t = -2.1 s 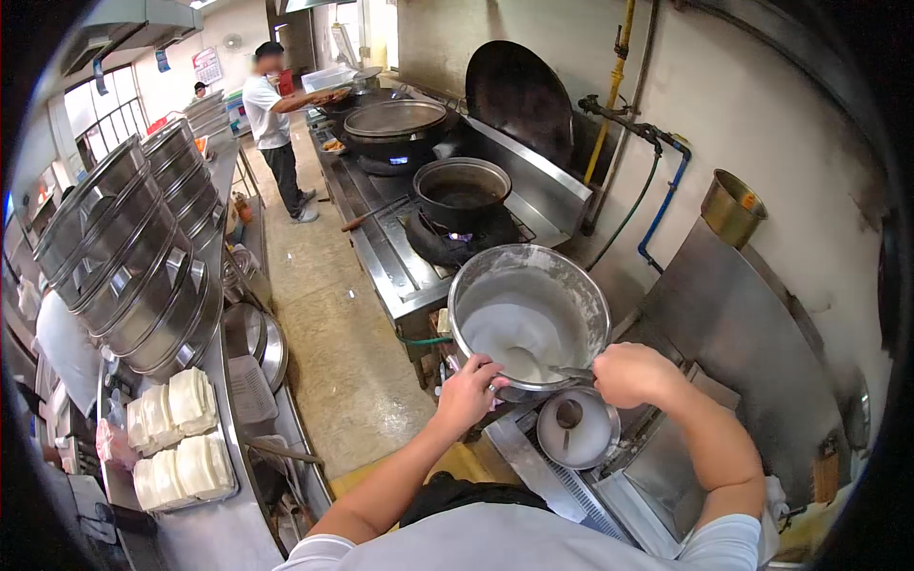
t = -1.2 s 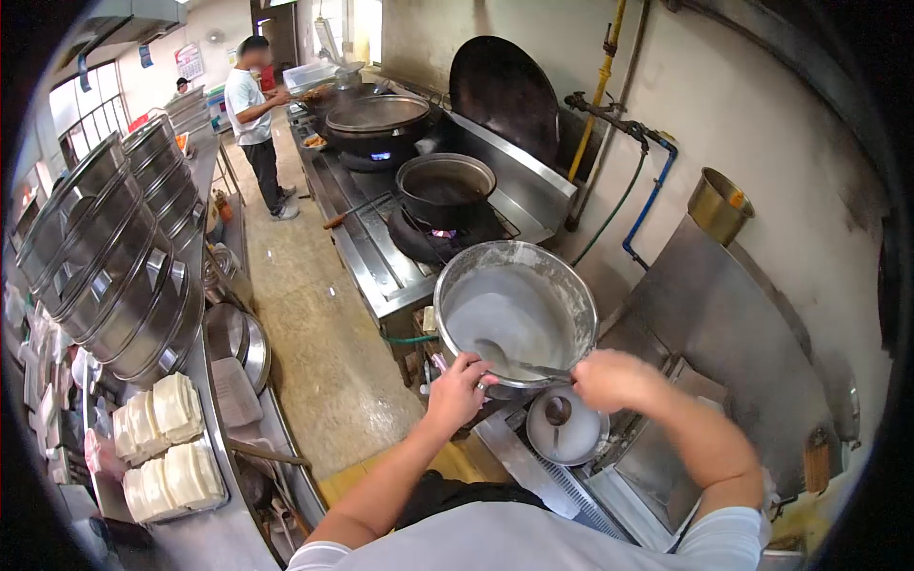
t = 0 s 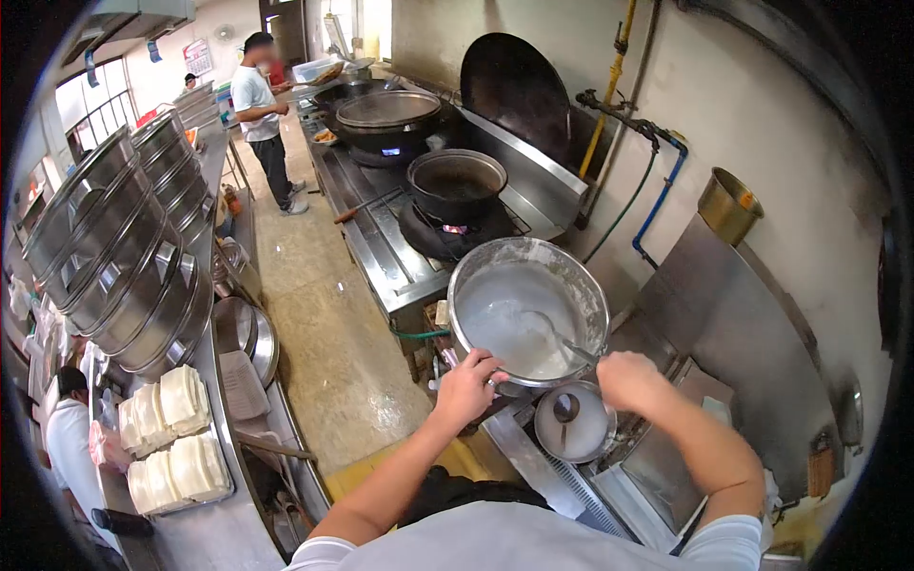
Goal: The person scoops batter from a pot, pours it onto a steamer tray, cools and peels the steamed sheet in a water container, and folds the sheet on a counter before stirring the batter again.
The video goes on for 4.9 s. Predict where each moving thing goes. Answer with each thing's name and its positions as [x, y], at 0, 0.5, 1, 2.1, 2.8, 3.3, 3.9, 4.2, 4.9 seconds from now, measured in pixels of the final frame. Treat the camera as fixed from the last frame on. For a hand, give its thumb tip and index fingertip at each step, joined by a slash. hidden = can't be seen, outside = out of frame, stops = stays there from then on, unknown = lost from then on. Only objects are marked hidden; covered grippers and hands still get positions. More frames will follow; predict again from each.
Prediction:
long-handled metal ladle: [566, 343] [540, 331] [534, 359] [562, 342] [556, 344] [551, 333] [540, 332] [562, 352] [560, 352]
right hand: [610, 383]/[611, 380] [580, 387]/[582, 378] [596, 392]/[596, 391] [606, 388]/[605, 386] [598, 388]/[599, 386] [578, 391]/[580, 387] [570, 391]/[578, 378] [608, 383]/[608, 382] [611, 382]/[612, 383]

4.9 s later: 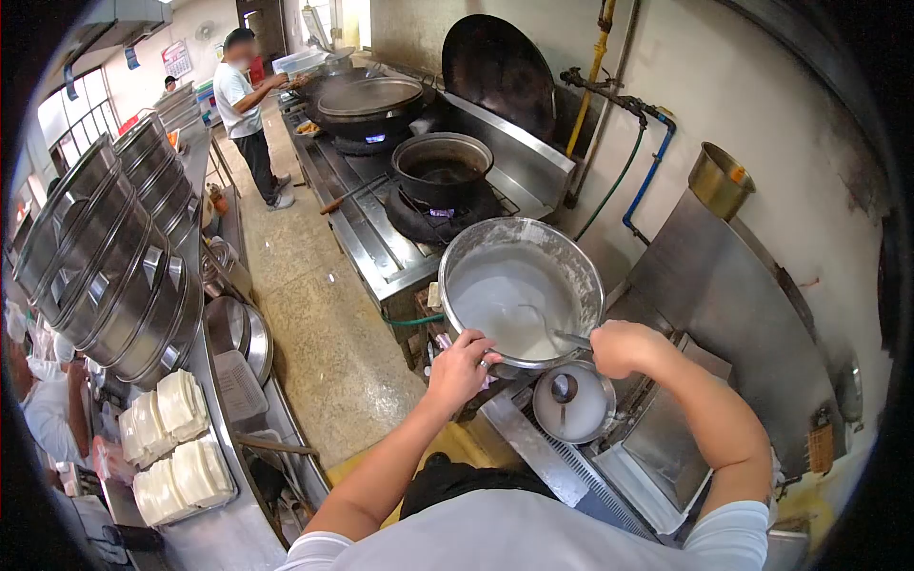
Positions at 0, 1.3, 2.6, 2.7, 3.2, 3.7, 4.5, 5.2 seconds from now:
long-handled metal ladle: [556, 333] [545, 336] [540, 331] [541, 341] [533, 314] [539, 343] stops
right hand: [609, 361]/[610, 362] [581, 371]/[575, 384] [596, 376]/[596, 374] [606, 375]/[605, 374] [579, 369]/[581, 358] [604, 364]/[608, 360] [590, 365]/[600, 364] [594, 357]/[599, 357]

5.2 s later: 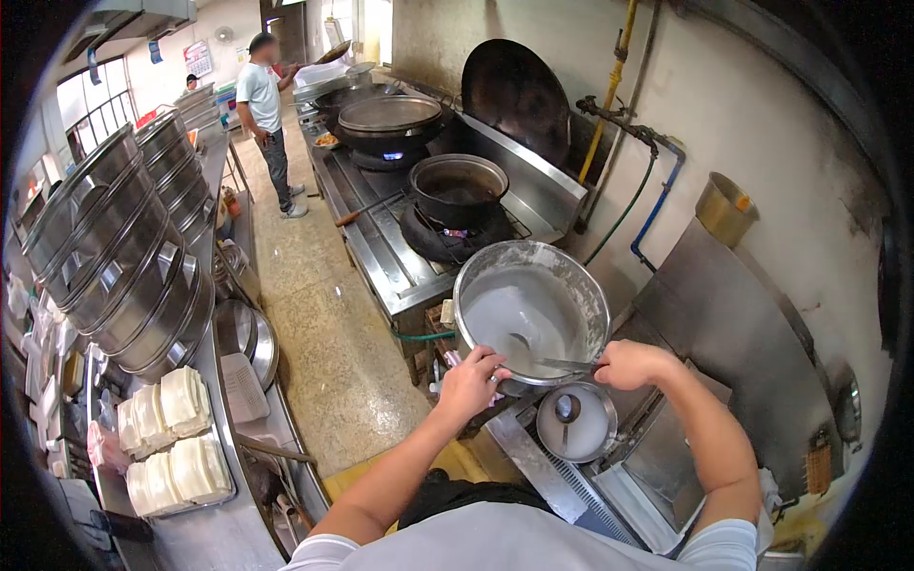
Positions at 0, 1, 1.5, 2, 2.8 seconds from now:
long-handled metal ladle: [550, 361] [563, 338] [555, 334] [524, 375] hidden
left hand: [507, 372]/[502, 362] [511, 371]/[505, 361] [501, 379]/[497, 357] [427, 461]/[425, 449] outside
right hand: [600, 376]/[605, 377] [589, 434]/[594, 417] [590, 384]/[595, 371] [565, 390]/[566, 380] outside

